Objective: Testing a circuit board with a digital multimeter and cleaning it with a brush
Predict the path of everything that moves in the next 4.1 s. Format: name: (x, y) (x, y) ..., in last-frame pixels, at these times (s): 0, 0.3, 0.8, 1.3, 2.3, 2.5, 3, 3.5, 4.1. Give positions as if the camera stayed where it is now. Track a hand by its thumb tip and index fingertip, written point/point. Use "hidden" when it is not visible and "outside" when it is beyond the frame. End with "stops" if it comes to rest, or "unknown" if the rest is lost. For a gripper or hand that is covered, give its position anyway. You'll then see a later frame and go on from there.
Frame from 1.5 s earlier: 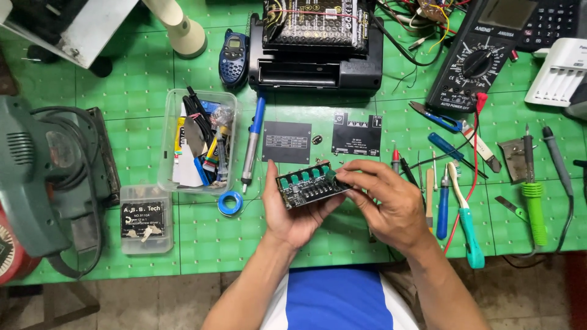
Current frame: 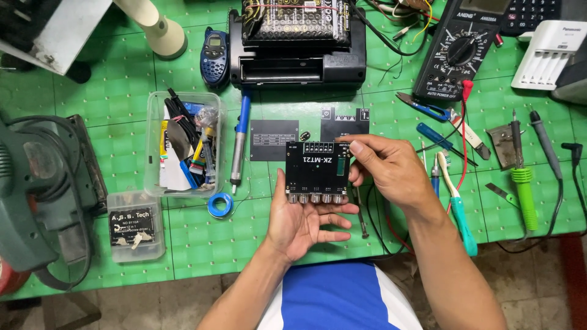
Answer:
black ZK-MT21 amplifier circuit board: (317, 171) (317, 171) (317, 172) (317, 172) (315, 177) (315, 181) (304, 190) (299, 187) (292, 193)
left hand: (276, 170)/(348, 199) (277, 169)/(348, 198) (280, 172)/(349, 204) (276, 174)/(348, 201) (270, 174)/(338, 192) (269, 174)/(335, 193) (281, 165)/(313, 160) (289, 173)/(297, 146) (285, 186)/(286, 175)
right hand: (353, 144)/(342, 138) (353, 144)/(341, 137) (353, 143)/(341, 138) (349, 146)/(340, 141) (352, 159)/(343, 149) (353, 167)/(345, 154) (335, 207)/(328, 197) (364, 186)/(359, 173) (461, 189)/(459, 180)

